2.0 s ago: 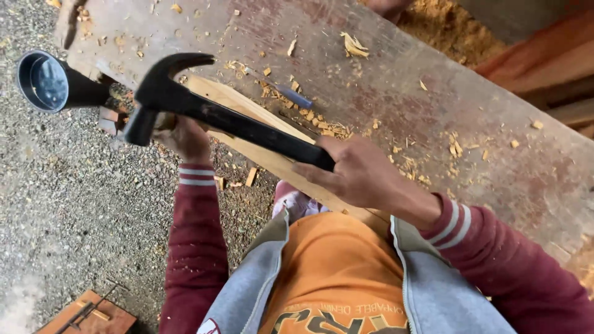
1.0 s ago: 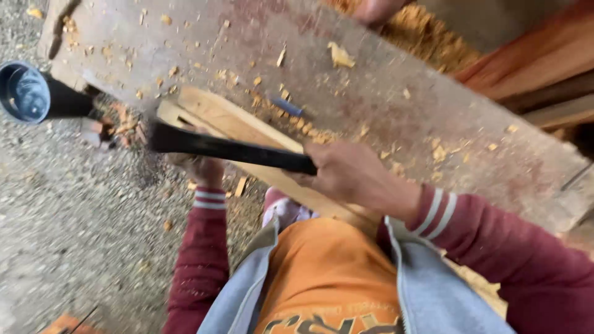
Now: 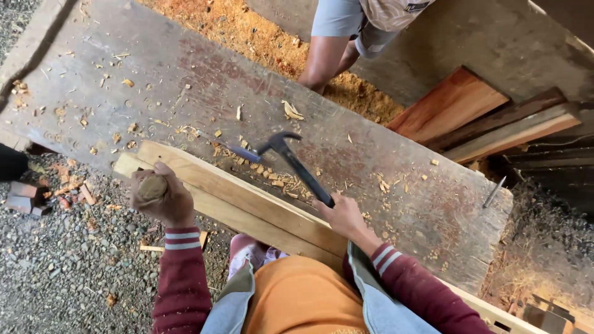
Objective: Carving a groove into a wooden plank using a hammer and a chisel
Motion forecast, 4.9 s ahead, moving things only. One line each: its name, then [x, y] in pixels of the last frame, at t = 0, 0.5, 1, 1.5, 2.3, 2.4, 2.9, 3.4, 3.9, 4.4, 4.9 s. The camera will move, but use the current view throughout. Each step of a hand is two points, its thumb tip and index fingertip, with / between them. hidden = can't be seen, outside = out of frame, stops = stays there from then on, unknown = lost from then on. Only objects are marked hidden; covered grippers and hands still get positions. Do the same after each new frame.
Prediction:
black claw hammer: [297, 167] [305, 178] [305, 174] [275, 145] outside [80, 189] [147, 171] outside [163, 173] [74, 207] [171, 182]
wooden-handled chisel: [151, 187] [104, 170] [69, 181] [81, 179] [101, 164] [97, 160] [102, 167] [109, 176] [116, 186] [122, 186] [127, 186]
left hand: [156, 164]/[165, 179] [85, 154]/[76, 151] [9, 159]/[34, 172] [73, 159]/[89, 170] [87, 147]/[91, 154] [108, 142]/[116, 150] [120, 157]/[124, 162] [127, 163]/[131, 166] [131, 163]/[141, 174] [155, 170]/[163, 172] [131, 176]/[141, 172]
right hand: [313, 205]/[328, 211] [319, 209]/[333, 215] [321, 204]/[334, 209] [310, 187]/[327, 190] [167, 230]/[181, 205] [193, 207]/[200, 184] [212, 204]/[236, 190] [184, 238]/[197, 207] [224, 200]/[251, 194] [223, 223]/[219, 201] [230, 209]/[256, 198]

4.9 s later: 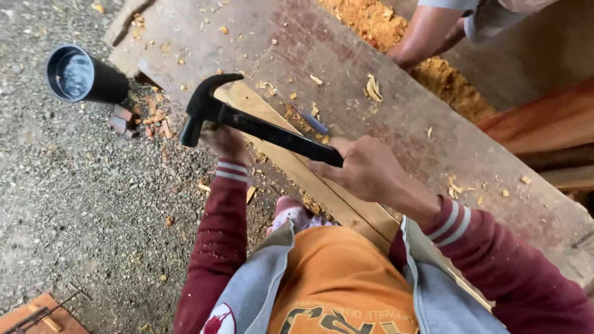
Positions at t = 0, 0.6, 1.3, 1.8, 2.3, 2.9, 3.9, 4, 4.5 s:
black claw hammer: [260, 129] [271, 134] [176, 132] [184, 140] [287, 137] [301, 117] [319, 138] [347, 138] [412, 177]
wooden-handled chisel: [212, 127] [221, 125] [235, 121] [238, 124] [241, 136] [215, 118] [305, 176] [305, 171] [358, 139]
left hand: [217, 118]/[225, 117] [241, 127]/[244, 132] [247, 115]/[256, 127] [249, 114]/[255, 130] [249, 123]/[255, 132] [194, 95]/[207, 113] [315, 164]/[313, 172] [316, 162]/[314, 164] [366, 157]/[368, 152]
right hand: [309, 167]/[333, 164] [323, 166]/[349, 158] [302, 198]/[321, 180] [306, 192]/[326, 187] [333, 174]/[360, 178] [339, 166]/[369, 177] [352, 181]/[374, 191] [367, 183]/[389, 197] [420, 208]/[432, 223]

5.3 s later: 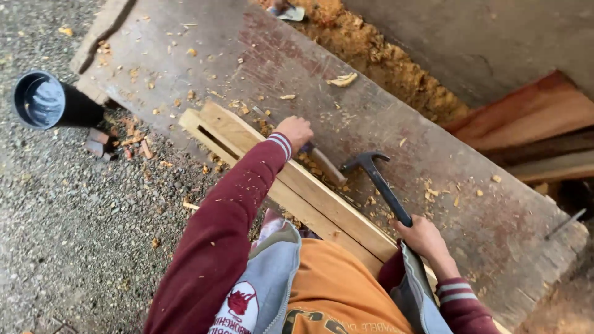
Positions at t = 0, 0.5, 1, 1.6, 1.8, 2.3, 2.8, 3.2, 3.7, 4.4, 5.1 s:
black claw hammer: [382, 187] [375, 183] [351, 147] [232, 165] [199, 154] [246, 158] [316, 206] [315, 202] [321, 201] [236, 175] [288, 177]
blue-handled chisel: [286, 131] [154, 133] [156, 163] [189, 175] [197, 161] [187, 168] [172, 178] [167, 149] [144, 173] [163, 165] [177, 158]
left hand: [305, 138]/[306, 139] [134, 108]/[146, 107] [177, 138]/[183, 155] [217, 142]/[219, 148] [217, 151]/[203, 148] [219, 147]/[222, 154] [218, 133]/[219, 149] [166, 121]/[177, 133] [193, 146]/[198, 161] [202, 147]/[210, 157] [193, 131]/[197, 141]
right hand: [388, 223]/[402, 233] [393, 221]/[396, 221] [367, 198]/[378, 208] [288, 198]/[304, 179] [264, 193]/[291, 190] [293, 197]/[315, 189] [342, 238]/[361, 234] [342, 234]/[359, 227] [359, 236]/[372, 231] [291, 201]/[312, 191] [316, 221]/[334, 219]

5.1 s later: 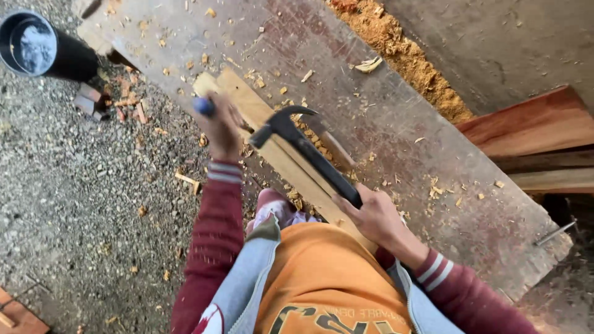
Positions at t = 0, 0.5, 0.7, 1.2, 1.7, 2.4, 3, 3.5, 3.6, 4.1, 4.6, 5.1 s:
black claw hammer: [311, 154] [327, 180] [326, 182] [326, 181] [325, 180] [322, 128] [207, 52] [217, 63] [246, 61] [321, 183] [321, 187] [299, 110]
blue-handled chisel: [218, 113] [200, 83] [204, 81] [206, 85] [190, 80] [201, 84] [201, 86] [217, 116] [226, 123] [209, 83] [195, 88] [209, 98]
left hand: [219, 92]/[222, 103] [200, 62]/[200, 78] [206, 57]/[212, 72] [205, 58]/[206, 71] [184, 47]/[189, 64] [200, 61]/[203, 70] [205, 69]/[207, 77] [225, 101]/[223, 102] [233, 108]/[237, 121] [168, 64]/[203, 75] [180, 55]/[201, 78] [210, 72]/[215, 80]
right hand: [335, 202]/[352, 202] [349, 218]/[371, 223] [348, 220]/[370, 224] [348, 215]/[370, 219] [348, 216]/[363, 218] [345, 171]/[355, 186] [232, 60]/[224, 71] [257, 76]/[238, 56] [282, 87]/[283, 57] [354, 214]/[346, 185] [354, 221]/[363, 215] [349, 173]/[359, 165]

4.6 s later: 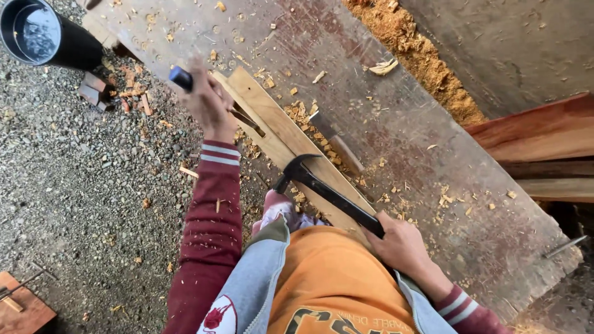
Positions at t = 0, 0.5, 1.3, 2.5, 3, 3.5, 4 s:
black claw hammer: [331, 196] [317, 124] hidden [351, 192] [351, 198] [352, 199] [289, 38]
blue-handled chisel: [206, 95] [221, 106] [220, 109] [225, 110] [216, 95] stops
left hand: [191, 61]/[213, 84] [224, 80]/[228, 88] [228, 85]/[229, 100] [235, 99]/[238, 114] [214, 75]/[228, 107] [215, 69]/[223, 93] [224, 73]/[225, 86]
right hand: [364, 232]/[374, 226] [367, 193]/[377, 185] unknown

